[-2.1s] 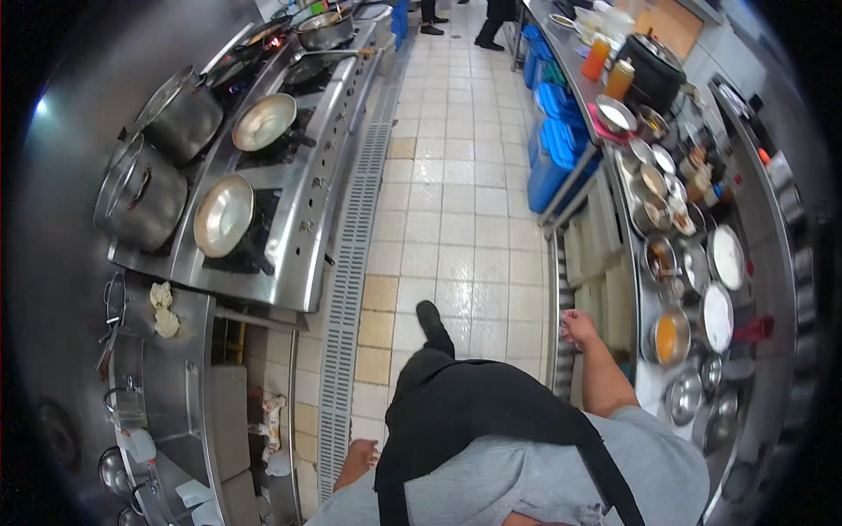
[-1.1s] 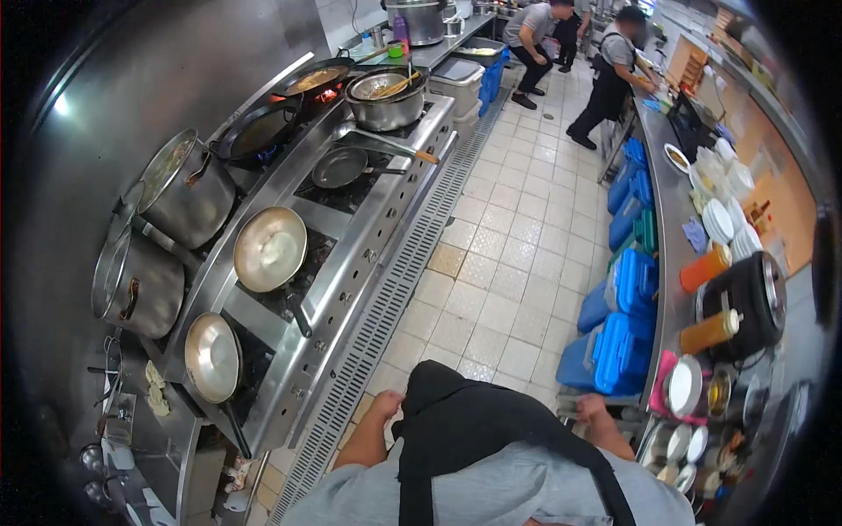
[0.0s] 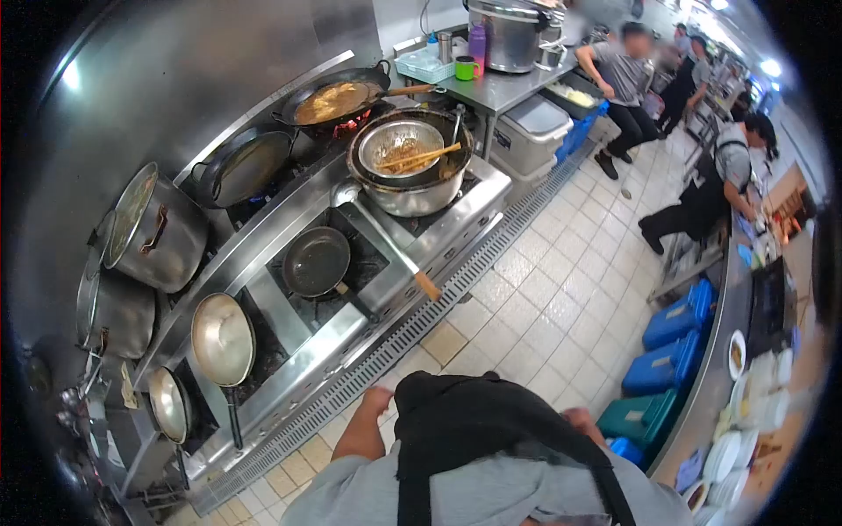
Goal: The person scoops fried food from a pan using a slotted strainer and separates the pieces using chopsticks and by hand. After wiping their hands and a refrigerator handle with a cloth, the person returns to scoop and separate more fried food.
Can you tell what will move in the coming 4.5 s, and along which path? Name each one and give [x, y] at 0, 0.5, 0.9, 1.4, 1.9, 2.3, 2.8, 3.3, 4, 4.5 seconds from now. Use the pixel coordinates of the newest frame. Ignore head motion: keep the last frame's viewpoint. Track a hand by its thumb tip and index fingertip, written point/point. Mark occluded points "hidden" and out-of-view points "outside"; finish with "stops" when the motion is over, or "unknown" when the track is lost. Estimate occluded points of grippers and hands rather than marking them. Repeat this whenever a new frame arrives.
mesh strainer with wooden handle: [347, 100] [347, 100] [347, 100] [344, 98] [354, 72] [366, 66] [335, 88] [315, 83] [335, 78] [356, 72]
left hand: [395, 395]/[390, 399] [397, 386]/[398, 390] [396, 383]/[397, 385] [488, 388]/[486, 389] [473, 380]/[471, 384] [469, 357]/[465, 361] [481, 382]/[479, 385] [479, 351]/[478, 358] [476, 354]/[476, 359] [475, 378]/[475, 382]
right hand: [557, 417]/[559, 423] [539, 193]/[535, 191] [478, 84]/[470, 88] [411, 91]/[401, 97] [447, 101]/[432, 88] [436, 92]/[427, 83] [433, 101]/[417, 94] [441, 114]/[426, 95] [444, 108]/[432, 93] [432, 96]/[423, 86]

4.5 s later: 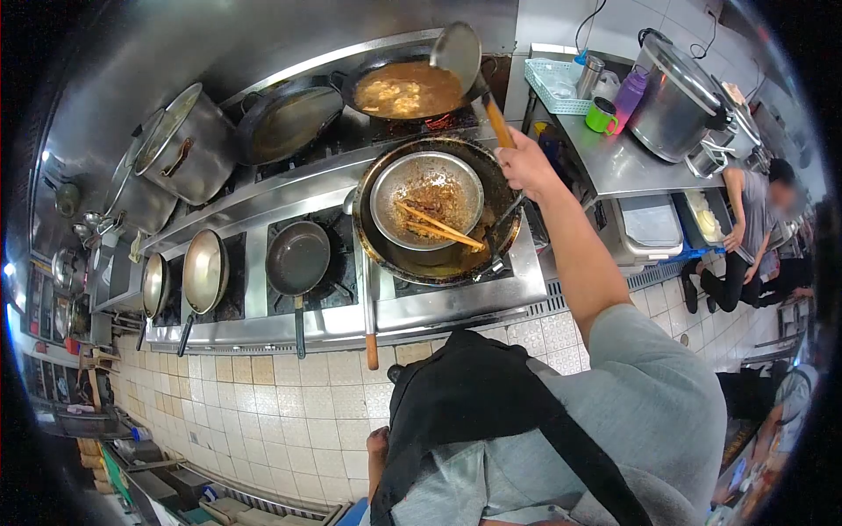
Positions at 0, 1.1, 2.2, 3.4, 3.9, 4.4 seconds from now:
mesh strainer with wooden handle: [455, 59] [381, 50] [410, 67] [437, 25] [469, 52] [422, 77]
right hand: [499, 153]/[500, 129] [477, 185]/[475, 149] [463, 156]/[459, 130] [510, 167]/[510, 133] [514, 151]/[515, 124] [471, 152]/[467, 140]

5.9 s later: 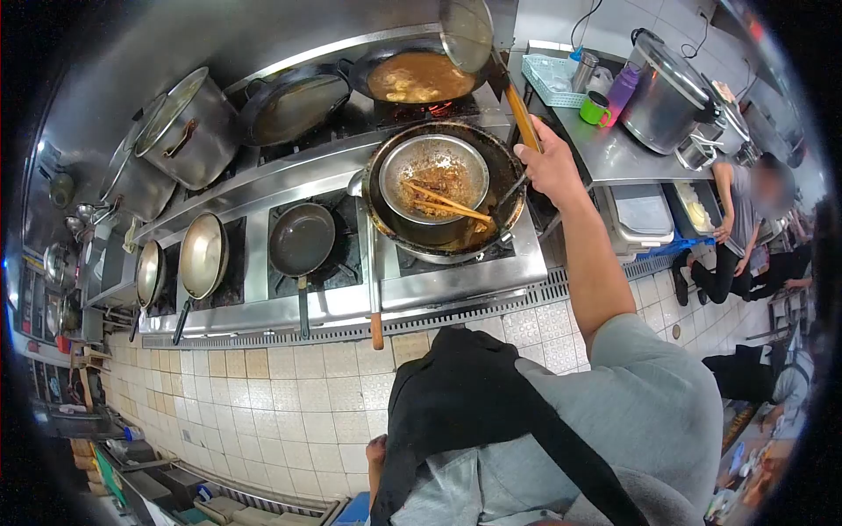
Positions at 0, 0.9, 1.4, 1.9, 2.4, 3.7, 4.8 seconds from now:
mesh strainer with wooden handle: [467, 33] [440, 55] [415, 43] [420, 44] [427, 46] [432, 49] [447, 34]
left hand: [390, 438]/[387, 432] [422, 421]/[421, 420] [433, 405]/[433, 406] [434, 398]/[431, 399] [439, 400]/[434, 403] [439, 406]/[435, 408] [441, 399]/[438, 403]
right hand: [517, 148]/[524, 117] [496, 123]/[490, 112] [526, 130]/[513, 103] [551, 139]/[534, 108] [535, 146]/[523, 117] [506, 119]/[495, 101] [558, 124]/[545, 98]

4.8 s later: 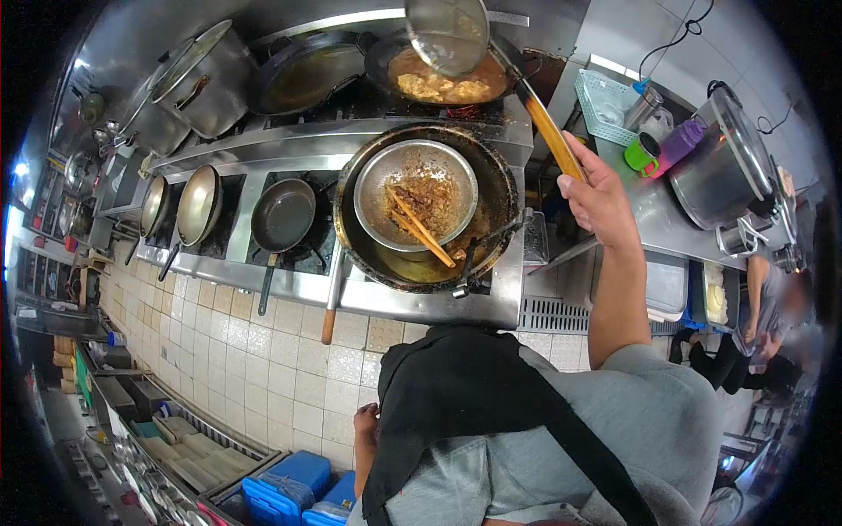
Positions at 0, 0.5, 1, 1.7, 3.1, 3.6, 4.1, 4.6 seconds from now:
mesh strainer with wooden handle: [447, 32] [515, 36] [480, 41] [507, 12] [442, 143] [522, 48] [470, 57] [442, 48]
left hand: [376, 404]/[374, 405] [374, 406]/[374, 407] [374, 407]/[372, 406] [378, 413]/[377, 413] [365, 438]/[364, 436] [377, 417]/[377, 415] [390, 419]/[386, 415] [385, 407]/[383, 406]
right hand: [563, 181]/[563, 139] [563, 167]/[577, 133] [551, 175]/[556, 141] [566, 169]/[564, 130] [554, 361]/[564, 323] [566, 199]/[567, 191] [507, 144]/[513, 141] [525, 185]/[520, 152]

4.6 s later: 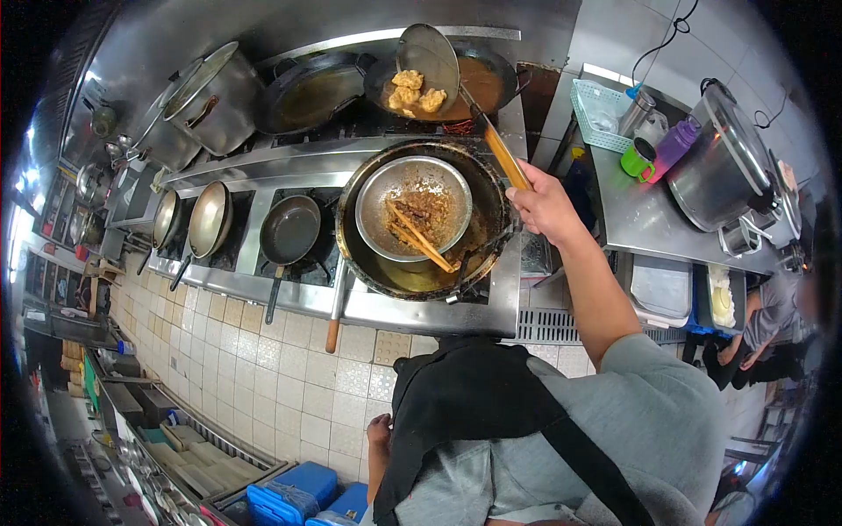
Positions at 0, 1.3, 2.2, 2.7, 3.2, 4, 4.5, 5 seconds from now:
mesh strainer with wooden handle: [428, 68] [476, 74] [449, 76] [455, 90] [450, 87] [446, 92] [441, 92] [452, 84]
right hand: [511, 194]/[506, 163] [536, 175]/[530, 155] [523, 179]/[516, 160] [525, 158]/[522, 156] [515, 150]/[514, 148] [514, 163]/[513, 160] [523, 173]/[519, 172] [538, 186]/[525, 175]

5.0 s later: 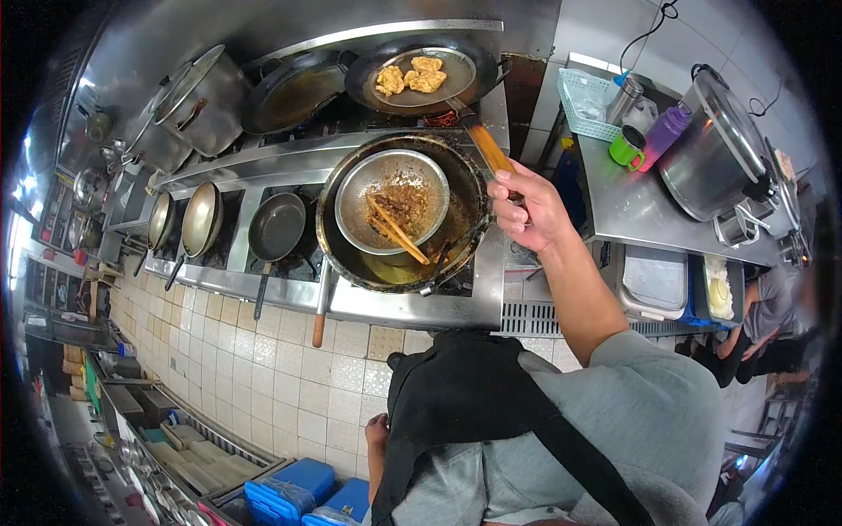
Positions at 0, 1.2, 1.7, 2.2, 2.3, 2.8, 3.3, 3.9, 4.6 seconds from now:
mesh strainer with wooden handle: [425, 76] [433, 78] [408, 123] [360, 206] [357, 198] stops
wooden chopstick: [397, 234] [397, 234] [386, 238] [273, 252] [276, 250] [327, 214] [332, 181] [352, 177] [343, 157]
wooden chopstick: [397, 227] [397, 227] [385, 233] [274, 249] [276, 247] [341, 208] [410, 155] [400, 146] [389, 129]
left hand: [386, 414]/[385, 416] [385, 281]/[384, 257] [392, 255]/[402, 242] [264, 263]/[260, 248] [268, 261]/[264, 246] [333, 225]/[332, 208] [331, 178]/[333, 167] [357, 179]/[360, 174] [347, 152]/[348, 145]
right hand: [505, 173]/[494, 162] [523, 174]/[507, 160] [577, 301]/[559, 258] [521, 365]/[517, 327] [527, 347]/[532, 310] [357, 217]/[349, 198] [399, 168]/[404, 161] [387, 159]/[393, 154] [373, 143]/[381, 138]

